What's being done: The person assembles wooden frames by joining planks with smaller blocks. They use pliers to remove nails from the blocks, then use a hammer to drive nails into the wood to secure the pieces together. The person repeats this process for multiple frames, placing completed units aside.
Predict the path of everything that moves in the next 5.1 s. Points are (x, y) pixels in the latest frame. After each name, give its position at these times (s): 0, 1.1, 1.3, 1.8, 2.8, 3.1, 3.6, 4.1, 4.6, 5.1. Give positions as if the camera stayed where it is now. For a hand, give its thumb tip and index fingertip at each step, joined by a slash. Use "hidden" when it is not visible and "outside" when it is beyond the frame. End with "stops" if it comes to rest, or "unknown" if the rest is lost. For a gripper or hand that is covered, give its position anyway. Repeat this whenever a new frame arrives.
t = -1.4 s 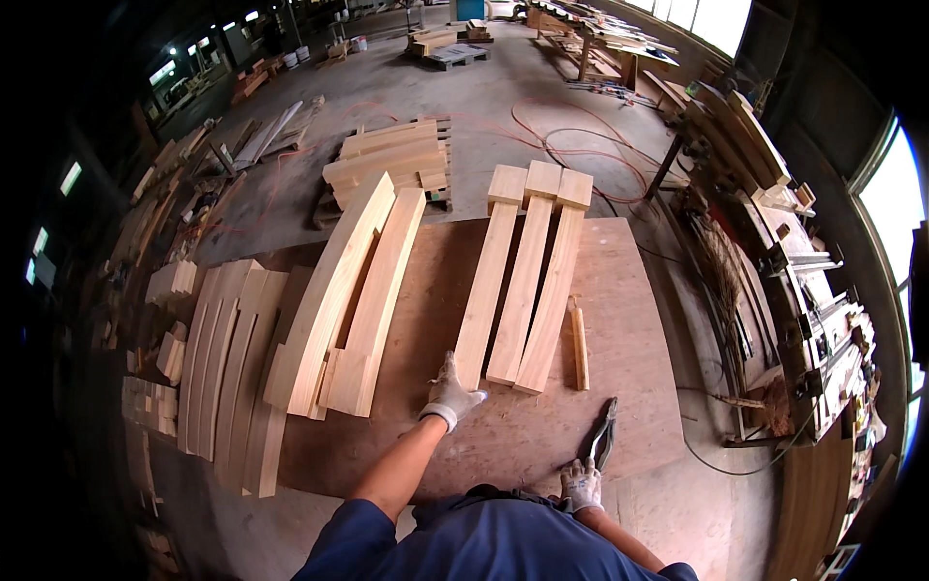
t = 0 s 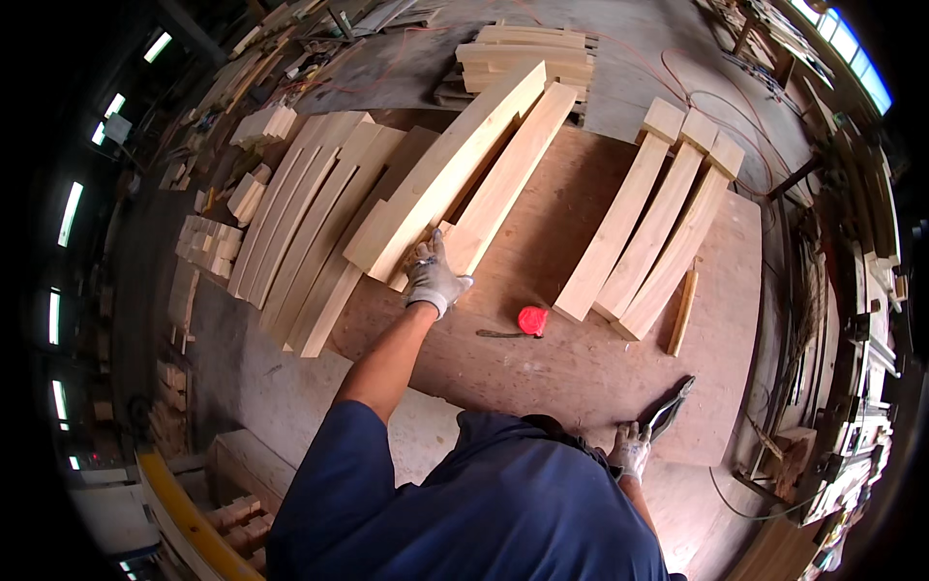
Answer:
long wooden plank with end block: (498, 186) (506, 257) (507, 252) (508, 261) (501, 353) (512, 377) (518, 361) (524, 350) (526, 370) (536, 356)
left hand: (468, 279)/(433, 230) (509, 307)/(467, 264) (523, 281)/(479, 245) (503, 282)/(495, 267) (487, 352)/(498, 344) (473, 362)/(494, 366) (498, 378)/(508, 388) (543, 378)/(552, 327) (542, 397)/(560, 353) (555, 384)/(570, 339)
right hand: (595, 451)/(623, 425) (593, 453)/(623, 425) (592, 451)/(621, 425) (589, 448)/(617, 425) (684, 400)/(654, 381) (652, 390)/(633, 398) (634, 388)/(623, 412) (650, 424)/(666, 429) (637, 426)/(665, 428) (638, 427)/(665, 428)

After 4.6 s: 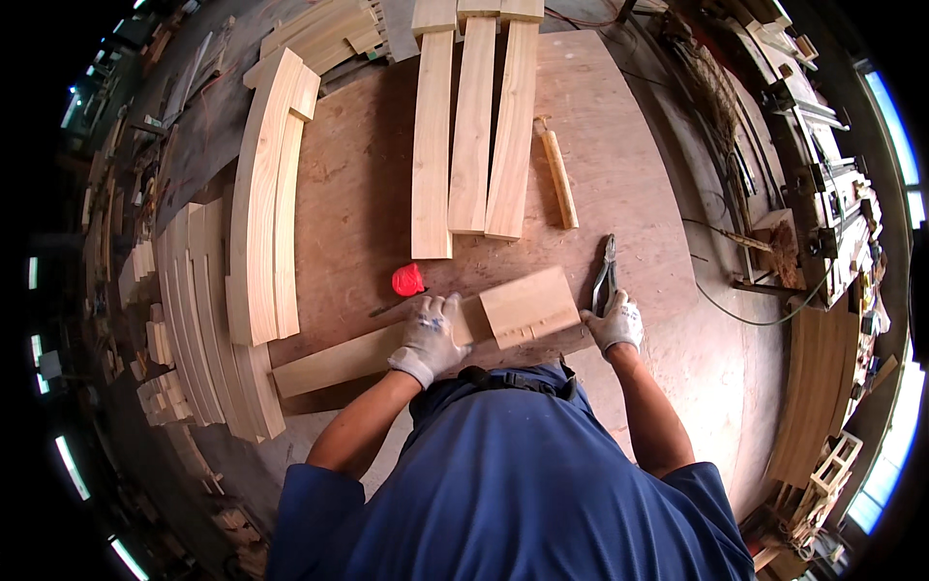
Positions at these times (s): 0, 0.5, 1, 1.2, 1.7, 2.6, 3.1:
long wooden plank with end block: (430, 336) (432, 315) (432, 305) (431, 306) (433, 304) (432, 305) (426, 307)
wooden-handled hammer: (559, 174) (559, 174) (559, 174) (559, 174) (559, 174) (600, 316) (553, 329)
left hand: (467, 346)/(456, 297) (472, 326)/(457, 277) (474, 312)/(455, 262) (475, 313)/(454, 261) (475, 312)/(454, 261) (483, 309)/(462, 255) (479, 305)/(465, 251)
right hand: (584, 314)/(616, 300) (586, 315)/(616, 299) (587, 315)/(616, 300) (587, 315)/(616, 301) (594, 236)/(614, 219) (601, 302)/(590, 298) (571, 294)/(545, 302)

